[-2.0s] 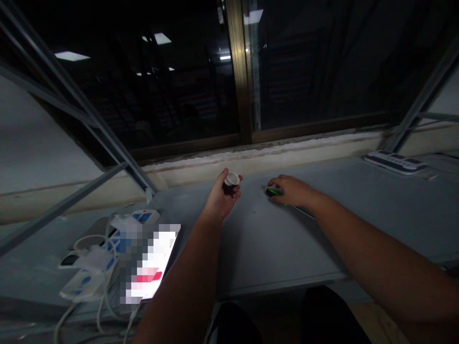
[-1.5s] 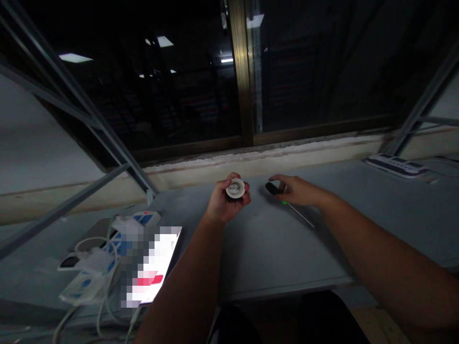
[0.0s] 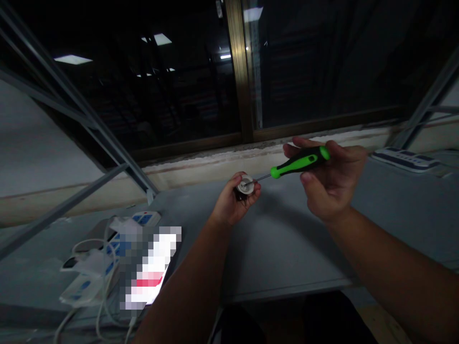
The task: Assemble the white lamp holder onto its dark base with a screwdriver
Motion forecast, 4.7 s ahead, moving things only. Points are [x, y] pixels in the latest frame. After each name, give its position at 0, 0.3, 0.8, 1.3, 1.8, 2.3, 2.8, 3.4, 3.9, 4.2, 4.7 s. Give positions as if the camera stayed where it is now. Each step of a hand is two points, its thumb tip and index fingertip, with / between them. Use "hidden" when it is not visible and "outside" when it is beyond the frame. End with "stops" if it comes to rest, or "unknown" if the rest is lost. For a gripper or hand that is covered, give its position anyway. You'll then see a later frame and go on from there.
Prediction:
white lamp holder with dark base: [245, 187] [249, 189] [249, 189] [249, 188] [250, 190] [251, 190] [252, 191] [253, 192] [254, 192] [255, 191] [250, 187]
green and black screwdriver: [293, 165] [297, 170] [295, 171] [294, 175] [292, 176] [292, 176] [297, 178] [298, 176] [297, 174] [303, 172] [314, 158]
left hand: [243, 176]/[243, 176] [248, 179]/[248, 179] [248, 179]/[248, 179] [248, 179]/[248, 178] [249, 180]/[249, 180] [250, 180]/[249, 182] [250, 180]/[250, 183] [251, 181]/[251, 183] [253, 182]/[252, 184] [251, 182]/[253, 183] [244, 183]/[249, 180]
right hand: [297, 181]/[325, 153] [296, 189]/[331, 159] [315, 183]/[324, 166] [330, 184]/[324, 168] [311, 186]/[330, 169] [298, 183]/[331, 171] [298, 188]/[339, 172] [315, 188]/[338, 172] [322, 187]/[340, 169] [303, 177]/[343, 163] unknown

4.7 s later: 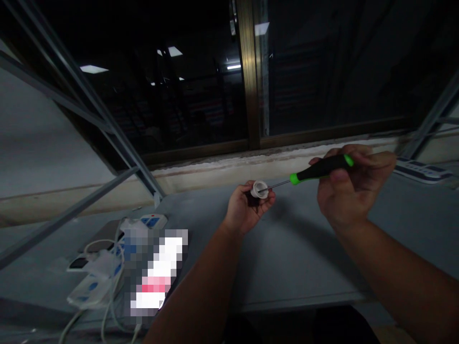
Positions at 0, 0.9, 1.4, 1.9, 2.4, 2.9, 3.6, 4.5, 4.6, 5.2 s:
white lamp holder with dark base: [259, 192] [263, 191] [273, 206] [276, 211] [280, 209] [281, 211] [281, 211] [279, 211] [278, 211] [276, 209]
green and black screwdriver: [325, 165] [338, 148] [324, 159] [314, 175] [318, 175] [314, 178] [316, 179] [305, 191] stops
left hand: [253, 188]/[257, 185] [275, 200]/[264, 186] [285, 218]/[282, 203] [282, 222]/[284, 207] [285, 216]/[288, 205] [284, 217]/[296, 209] [284, 216]/[296, 209] [286, 217]/[292, 210] [285, 217]/[290, 210] [280, 213]/[285, 208]

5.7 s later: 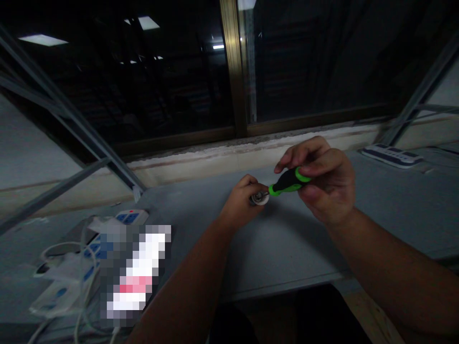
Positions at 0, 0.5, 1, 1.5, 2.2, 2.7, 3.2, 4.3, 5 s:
white lamp holder with dark base: [259, 198] [259, 197] [259, 196] [258, 195] [257, 195] [242, 186] [226, 177] [251, 199] [253, 200]
green and black screwdriver: [285, 183] [285, 177] [284, 176] [280, 180] [287, 180] [313, 162] [261, 205] [274, 182] [270, 187]
left hand: [265, 200]/[270, 195] [265, 201]/[269, 194] [265, 199]/[268, 193] [265, 199]/[268, 192] [263, 196]/[268, 189] [244, 189]/[252, 180] [231, 179]/[218, 174] [260, 209]/[254, 199] [258, 206]/[257, 193]
right hand: [300, 194]/[304, 179] [302, 186]/[303, 171] [301, 185]/[298, 175] [290, 188]/[293, 177] [298, 191]/[305, 173] [297, 171]/[323, 148] [251, 212]/[252, 209] [268, 188]/[267, 189] [264, 196]/[262, 195]

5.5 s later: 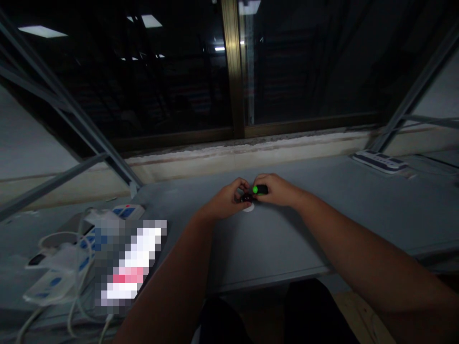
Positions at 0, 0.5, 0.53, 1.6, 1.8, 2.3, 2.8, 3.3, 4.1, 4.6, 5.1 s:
white lamp holder with dark base: [247, 200] [248, 200] [248, 200] [252, 205] [252, 205] [254, 208] stops
green and black screwdriver: [263, 189] [265, 192] [265, 192] [291, 167] [291, 165] [275, 167] [278, 171] [278, 173] [275, 172] stops
left hand: [251, 205]/[250, 190] [252, 206]/[252, 192] [252, 206]/[252, 192] [256, 213]/[260, 204] [257, 213]/[260, 203] [259, 214]/[262, 207] stops
right hand: [256, 197]/[255, 196] [258, 198]/[254, 198] [258, 198]/[254, 198] [306, 138]/[294, 159] [302, 142]/[291, 156] [273, 166]/[283, 147] [271, 165]/[276, 147] [276, 164]/[288, 150] [277, 158]/[292, 153] [279, 158]/[292, 152] [280, 161]/[286, 154]

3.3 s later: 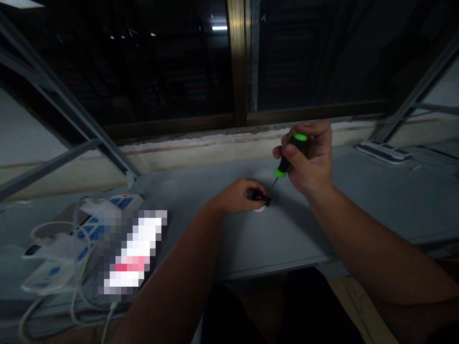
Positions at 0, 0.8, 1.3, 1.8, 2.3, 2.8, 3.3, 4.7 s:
green and black screwdriver: [288, 160] [284, 159] [284, 159] [281, 159] [283, 160] [282, 159] [280, 159] [389, 317]
left hand: [263, 206]/[267, 199] [263, 206]/[267, 200] [263, 206]/[267, 199] [264, 207]/[268, 199] [263, 206]/[268, 200] [264, 206]/[268, 199] [264, 206]/[268, 199] outside
right hand: [286, 149]/[299, 135] [288, 142]/[303, 138] [291, 142]/[303, 137] [291, 145]/[297, 139] [296, 144]/[294, 138] [292, 146]/[293, 140] [281, 150]/[287, 142] outside/[424, 287]

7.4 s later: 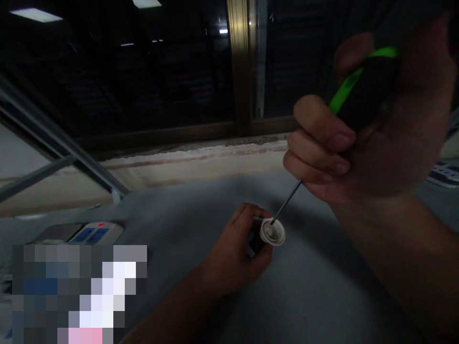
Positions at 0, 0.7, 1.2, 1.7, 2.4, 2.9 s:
white lamp holder with dark base: [270, 233] [269, 244] stops
green and black screwdriver: [344, 115] [285, 196] [279, 205] [278, 207] [283, 199] [282, 208]
left hand: [267, 247]/[273, 223] [281, 257]/[279, 240] [282, 258]/[280, 243] [281, 255]/[280, 240] [279, 255]/[279, 245] [278, 254]/[276, 245]
right hand: [399, 20]/[379, 81] [274, 147]/[281, 184] [270, 165]/[278, 194] [266, 172]/[281, 200] [283, 161]/[283, 178] [285, 171]/[280, 187]

